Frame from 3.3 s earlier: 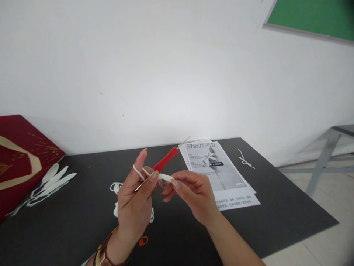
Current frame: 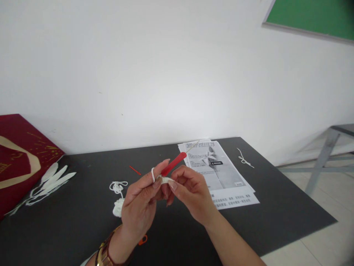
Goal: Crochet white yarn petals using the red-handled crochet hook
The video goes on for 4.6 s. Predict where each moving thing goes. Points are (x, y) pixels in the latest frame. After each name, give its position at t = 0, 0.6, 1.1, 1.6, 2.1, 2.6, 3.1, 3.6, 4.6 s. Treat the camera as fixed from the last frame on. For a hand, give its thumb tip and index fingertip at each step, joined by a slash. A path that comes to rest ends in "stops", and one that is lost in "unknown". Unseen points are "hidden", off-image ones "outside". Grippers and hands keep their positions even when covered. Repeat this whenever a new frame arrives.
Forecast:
red-handled crochet hook: (173, 164) (175, 166) (177, 168) (178, 169) (181, 171) (174, 172) (175, 168) (172, 169) (174, 174)
white crocheted petal with working yarn: (166, 180) (166, 182) (166, 183) (167, 183) (175, 195) (165, 187) (162, 183) (160, 184) (156, 194)
left hand: (158, 178)/(164, 162) (160, 182)/(165, 167) (160, 184)/(167, 168) (162, 183)/(169, 167) (161, 184)/(164, 170) (164, 174)/(166, 158) (165, 174)/(166, 155) (161, 170)/(157, 147) (155, 181)/(160, 148)
right hand: (168, 181)/(173, 187) (169, 182)/(175, 189) (168, 184)/(174, 191) (167, 184)/(174, 190) (172, 178)/(173, 168) (176, 166)/(174, 168) (178, 164)/(176, 166) (175, 165)/(174, 165) (177, 170)/(177, 172)

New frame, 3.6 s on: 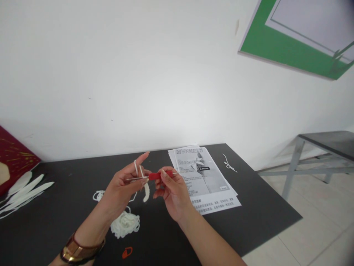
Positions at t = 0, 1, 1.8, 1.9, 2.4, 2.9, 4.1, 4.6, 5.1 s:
red-handled crochet hook: (159, 175) (161, 180) (168, 178) (170, 178) (171, 176) (173, 187) (179, 182) (180, 186) (182, 186)
white crocheted petal with working yarn: (147, 191) (142, 200) (138, 203) (138, 204) (138, 201) (140, 189) (134, 210) stops
left hand: (149, 177)/(146, 154) (142, 187)/(148, 155) (136, 192)/(147, 156) (136, 192)/(147, 157) (134, 190)/(140, 153) (140, 178)/(131, 147) (131, 202)/(142, 160) stops
right hand: (162, 172)/(161, 172) (163, 176)/(164, 178) (174, 169)/(171, 176) (176, 169)/(173, 176) (176, 169)/(172, 174) (170, 183)/(168, 180) (181, 177)/(179, 180) (183, 182)/(180, 184) (185, 184)/(182, 185)

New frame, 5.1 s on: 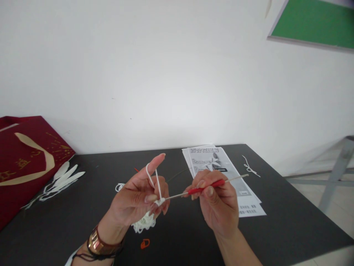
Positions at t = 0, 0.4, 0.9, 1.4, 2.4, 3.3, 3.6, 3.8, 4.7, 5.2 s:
red-handled crochet hook: (205, 188) (208, 203) (179, 212) (177, 206) (213, 184) (194, 176) (193, 177) (193, 177) (195, 177) (211, 187)
white crocheted petal with working yarn: (157, 205) (158, 197) (160, 193) (163, 190) (161, 197) (170, 191) (166, 196) (164, 197) (160, 203) (160, 201)
left hand: (154, 197)/(163, 156) (156, 189)/(161, 152) (159, 184)/(158, 147) (159, 183)/(146, 144) (157, 186)/(161, 155) (167, 184)/(159, 151) (164, 186)/(160, 150) (162, 187)/(158, 150) (161, 191)/(162, 152) (160, 192)/(159, 149)
right hand: (208, 186)/(204, 187) (204, 205)/(199, 201) (182, 228)/(172, 226) (178, 218)/(171, 216) (215, 179)/(210, 183) (197, 170)/(192, 173) (198, 169)/(194, 173) (196, 168)/(193, 173) (199, 168)/(196, 175) (214, 182)/(209, 184)

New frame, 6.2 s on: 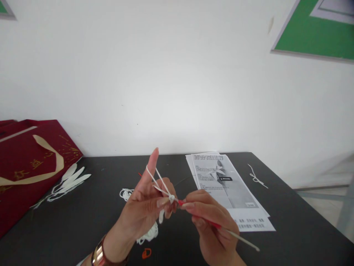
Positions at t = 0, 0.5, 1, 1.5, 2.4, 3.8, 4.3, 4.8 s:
red-handled crochet hook: (200, 214) (182, 212) (204, 212) (216, 205) (199, 185) (209, 193) (214, 198) (204, 186)
white crocheted petal with working yarn: (164, 208) (163, 206) (161, 209) (160, 208) (172, 198) (158, 203) (155, 206) (160, 206)
left hand: (165, 196)/(156, 151) (165, 193)/(158, 152) (161, 199)/(163, 152) (159, 200)/(161, 151) (170, 192)/(155, 156) (158, 194)/(164, 156) (156, 197)/(167, 158) (162, 197)/(165, 164)
right hand: (193, 217)/(186, 208) (184, 227)/(175, 222) (203, 215)/(196, 210) (217, 207)/(210, 204) (201, 180)/(195, 181) (209, 192)/(205, 191) (214, 199)/(209, 199) (207, 180)/(202, 181)

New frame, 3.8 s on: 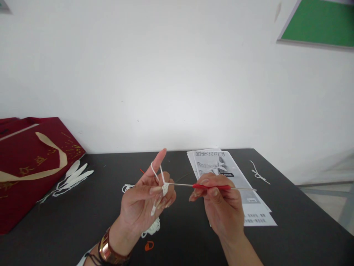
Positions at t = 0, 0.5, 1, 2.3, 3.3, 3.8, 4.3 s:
red-handled crochet hook: (211, 188) (216, 193) (206, 181) (201, 189) (197, 194) (210, 188) (215, 191)
white crocheted petal with working yarn: (159, 197) (156, 200) (161, 200) (172, 190) (162, 196) (158, 196) (156, 201)
left hand: (159, 188)/(165, 151) (158, 191)/(168, 153) (163, 191)/(166, 158) (173, 180)/(162, 149) (165, 190)/(173, 154) (159, 191)/(169, 153) (156, 194)/(171, 156)
right hand: (210, 187)/(206, 185) (216, 193)/(211, 193) (209, 174)/(204, 176) (199, 186)/(195, 180) (192, 194)/(188, 191) (210, 189)/(206, 186) (216, 192)/(211, 190)

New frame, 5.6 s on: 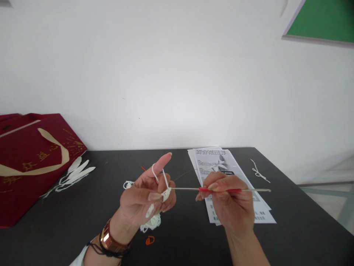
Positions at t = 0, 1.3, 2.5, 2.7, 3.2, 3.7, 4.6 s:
red-handled crochet hook: (219, 190) (197, 176) (187, 175) (186, 176) (188, 177) (187, 177) (185, 182)
white crocheted petal with working yarn: (159, 199) (166, 195) (166, 187) (166, 188) (168, 190) (168, 194) (165, 197)
left hand: (158, 197)/(171, 157) (169, 192)/(176, 160) (168, 182)/(171, 153) (167, 184)/(171, 154) (169, 183)/(171, 153) (169, 185)/(175, 155) (155, 191)/(179, 160)
right hand: (220, 191)/(216, 189) (200, 170)/(195, 173) (191, 170)/(183, 172) (190, 171)/(183, 173) (192, 171)/(185, 173) (190, 172)/(184, 175) (189, 174)/(185, 179)

